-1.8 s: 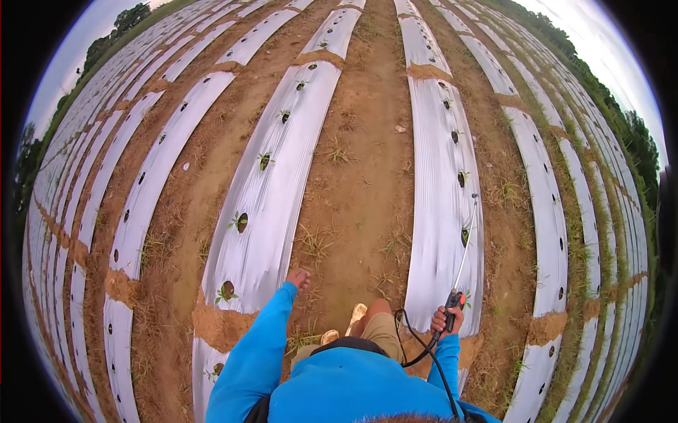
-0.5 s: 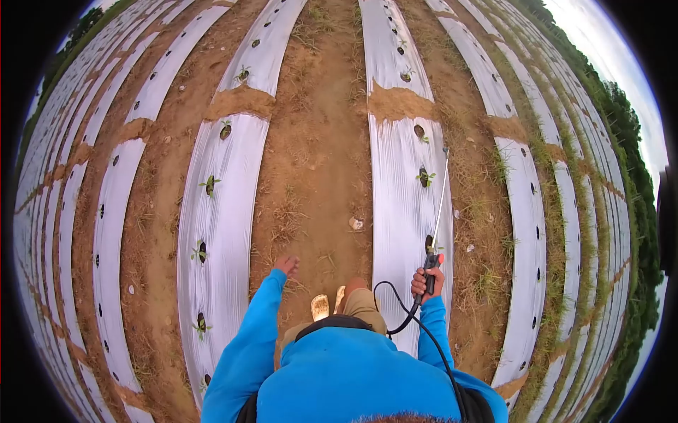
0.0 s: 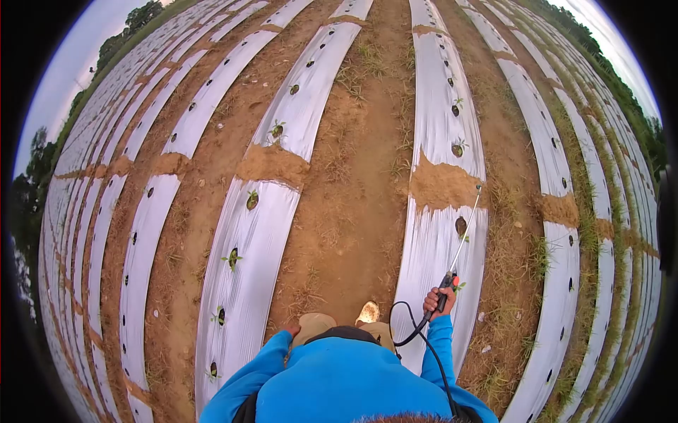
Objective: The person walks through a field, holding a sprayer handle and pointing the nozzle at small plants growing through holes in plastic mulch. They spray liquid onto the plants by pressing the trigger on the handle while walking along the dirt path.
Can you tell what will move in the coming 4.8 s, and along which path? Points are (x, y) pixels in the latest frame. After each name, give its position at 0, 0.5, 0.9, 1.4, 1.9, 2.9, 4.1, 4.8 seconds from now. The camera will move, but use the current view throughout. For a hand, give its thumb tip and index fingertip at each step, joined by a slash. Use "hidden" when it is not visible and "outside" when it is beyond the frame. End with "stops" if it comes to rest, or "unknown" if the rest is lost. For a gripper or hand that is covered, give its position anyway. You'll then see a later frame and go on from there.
sprayer wand with black handle: (449, 277) (443, 151) (438, 90) (433, 50) (426, 24) (424, 3) outside outside
left hand: (300, 325)/(298, 326) (325, 212)/(324, 217) (337, 121)/(339, 124) (340, 100)/(338, 104) (360, 60)/(361, 60) (375, 18)/(377, 19) outside outside
right hand: (444, 289)/(439, 293) (441, 159)/(438, 164) (436, 98)/(432, 99) (432, 53)/(430, 54) (426, 26)/(424, 27) (424, 4)/(422, 5) outside outside

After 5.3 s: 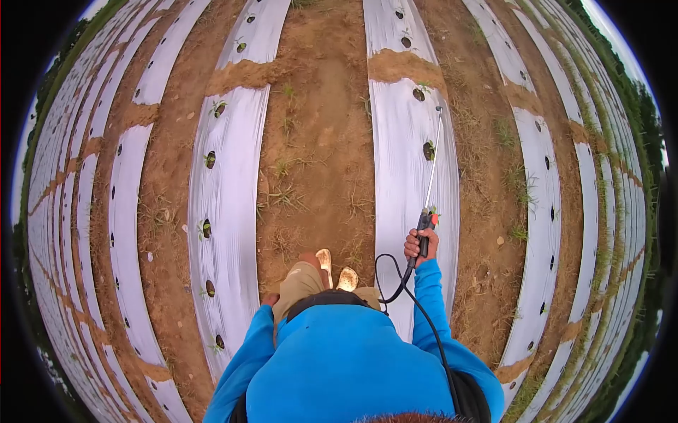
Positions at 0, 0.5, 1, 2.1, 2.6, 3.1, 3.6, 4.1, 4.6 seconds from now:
sprayer wand with black handle: (426, 214) (405, 78) (388, 16) outside outside outside outside outside outside
left hand: (278, 295)/(278, 296) (285, 140)/(287, 146) (281, 87)/(282, 91) outside outside outside outside outside outside
right hand: (422, 231)/(417, 235) (409, 89)/(404, 93) (389, 22)/(386, 24) outside outside outside outside outside outside

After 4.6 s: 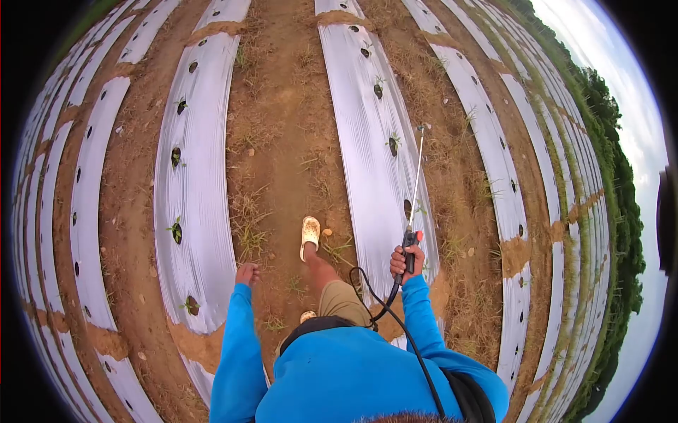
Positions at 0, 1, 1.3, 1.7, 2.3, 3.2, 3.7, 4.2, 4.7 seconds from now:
sprayer wand with black handle: (409, 231) (348, 7) outside outside outside outside outside stops
left hand: (251, 263)/(256, 266) (245, 81)/(246, 84) (247, 41)/(248, 43) (255, 15)/(257, 17) outside outside outside stops
right hand: (408, 248)/(403, 253) (349, 12)/(345, 13) outside outside outside outside outside stops

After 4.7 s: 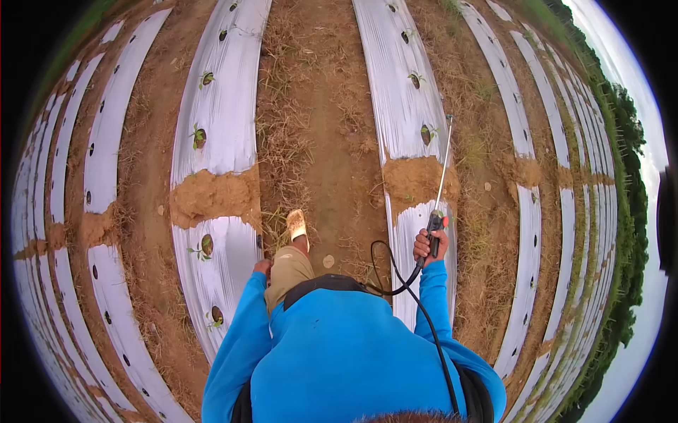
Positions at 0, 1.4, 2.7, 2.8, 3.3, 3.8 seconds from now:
sprayer wand with black handle: (435, 214) outside outside outside stops
left hand: (272, 259)/(273, 263) (283, 28)/(283, 31) outside outside outside outside
right hand: (434, 231)/(427, 234) outside outside outside stops

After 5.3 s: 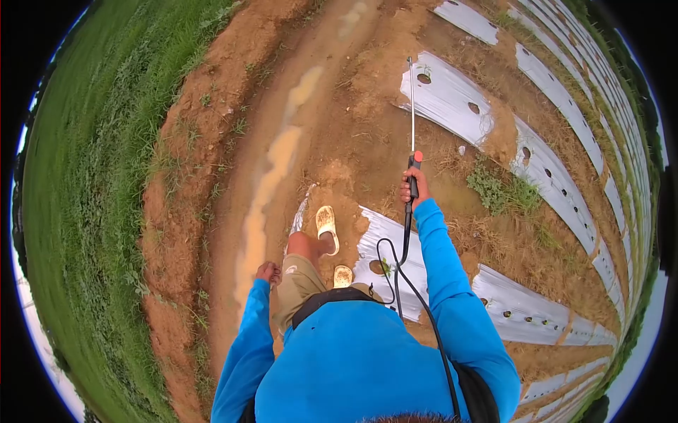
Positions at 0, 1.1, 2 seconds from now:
sprayer wand with black handle: (413, 159) (477, 54) (528, 40)
left hand: (273, 262)/(278, 266) (343, 30)/(343, 35) outside
right hand: (407, 172)/(408, 179) (471, 53)/(468, 55) (524, 37)/(521, 37)

